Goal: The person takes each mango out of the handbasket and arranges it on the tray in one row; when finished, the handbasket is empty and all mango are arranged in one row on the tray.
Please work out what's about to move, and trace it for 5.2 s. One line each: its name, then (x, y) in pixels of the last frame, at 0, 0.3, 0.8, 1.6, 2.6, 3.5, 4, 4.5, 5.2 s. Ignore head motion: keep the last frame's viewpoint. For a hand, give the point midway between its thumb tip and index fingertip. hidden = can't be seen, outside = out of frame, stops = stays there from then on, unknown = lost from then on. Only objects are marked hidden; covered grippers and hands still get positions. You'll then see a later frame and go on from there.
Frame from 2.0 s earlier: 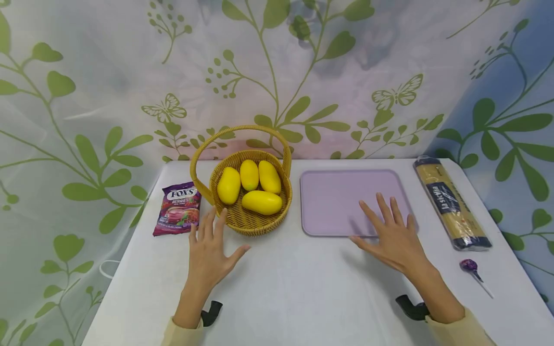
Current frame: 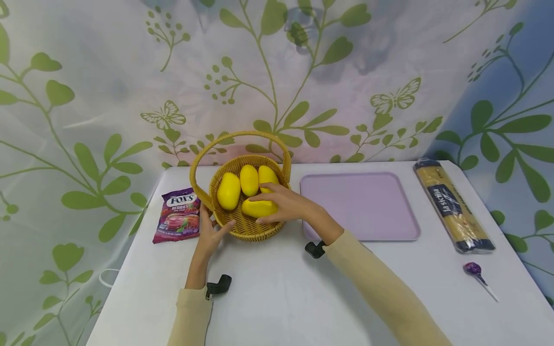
yellow mango: (260, 208) (259, 209) (259, 211) (260, 202) (320, 191) (316, 199) (318, 199) stops
right hand: (258, 213) (258, 219) (258, 222) (265, 209) (322, 200) (318, 204) (320, 202) stops

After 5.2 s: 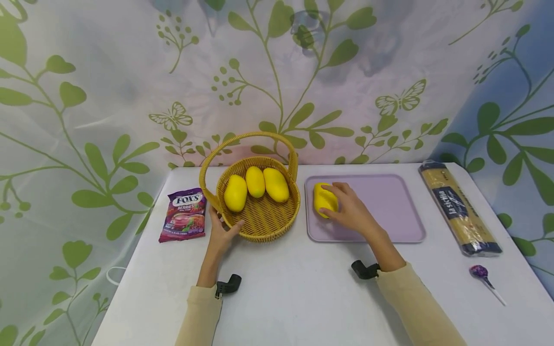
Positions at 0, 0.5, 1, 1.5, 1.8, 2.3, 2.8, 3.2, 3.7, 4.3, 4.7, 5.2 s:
yellow mango: (276, 185) (276, 185) (276, 185) (276, 185) (275, 184) (273, 186) (272, 188) (271, 187) (273, 188) (283, 187) (303, 189) (335, 184)
right hand: (326, 200) (300, 196) (274, 195) (265, 195) (265, 198) (265, 197) (267, 200) (267, 196) (268, 194) (280, 199) (304, 206) (334, 198)

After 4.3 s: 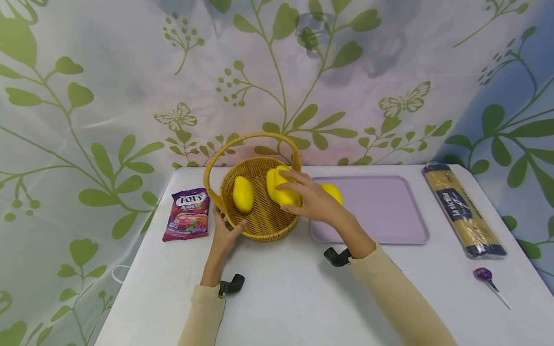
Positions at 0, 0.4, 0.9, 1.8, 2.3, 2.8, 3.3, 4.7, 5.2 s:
yellow mango: (287, 187) (307, 190) (339, 185) (357, 196) (354, 199) stops
right hand: (284, 200) (307, 206) (338, 199) (356, 204) (353, 206) (350, 207) (350, 206) (294, 201) (275, 200)

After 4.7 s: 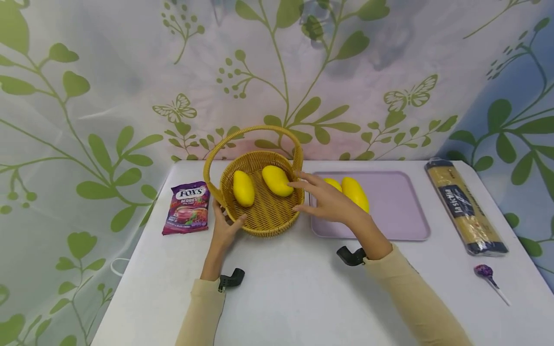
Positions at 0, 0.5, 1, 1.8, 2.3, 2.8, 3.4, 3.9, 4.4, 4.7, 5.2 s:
yellow mango: (278, 181) (278, 181) (275, 180) (272, 183) (272, 185) (271, 184) (278, 180) (302, 179) (343, 176) (362, 179) (375, 187)
right hand: (296, 197) (276, 195) (269, 191) (270, 194) (269, 193) (270, 193) (277, 190) (303, 192) (344, 189) (364, 188) (375, 194)

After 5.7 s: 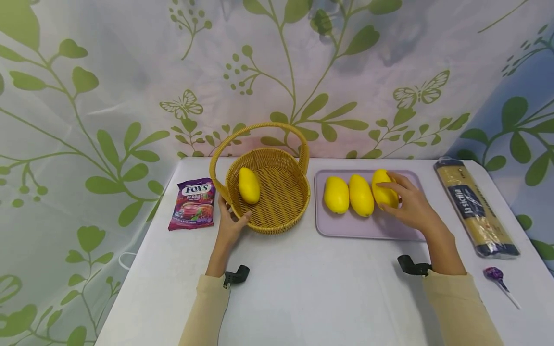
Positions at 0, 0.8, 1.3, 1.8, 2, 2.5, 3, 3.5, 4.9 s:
right hand: (385, 197) (381, 196) (381, 196) (368, 187) (356, 187) (307, 194) (287, 194) (267, 190) (251, 201)

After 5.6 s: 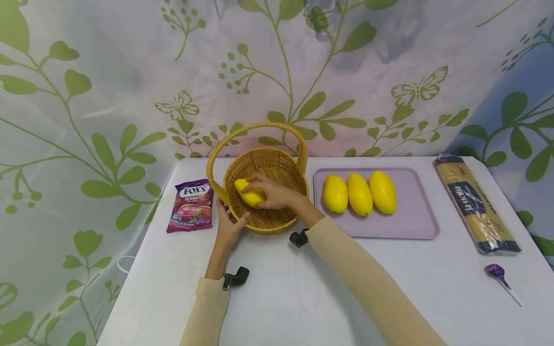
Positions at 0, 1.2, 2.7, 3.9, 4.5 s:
yellow mango: (250, 193) (271, 188) (393, 178) (408, 188) (403, 188)
right hand: (252, 200) (274, 197) (395, 189) (410, 195) (404, 195)

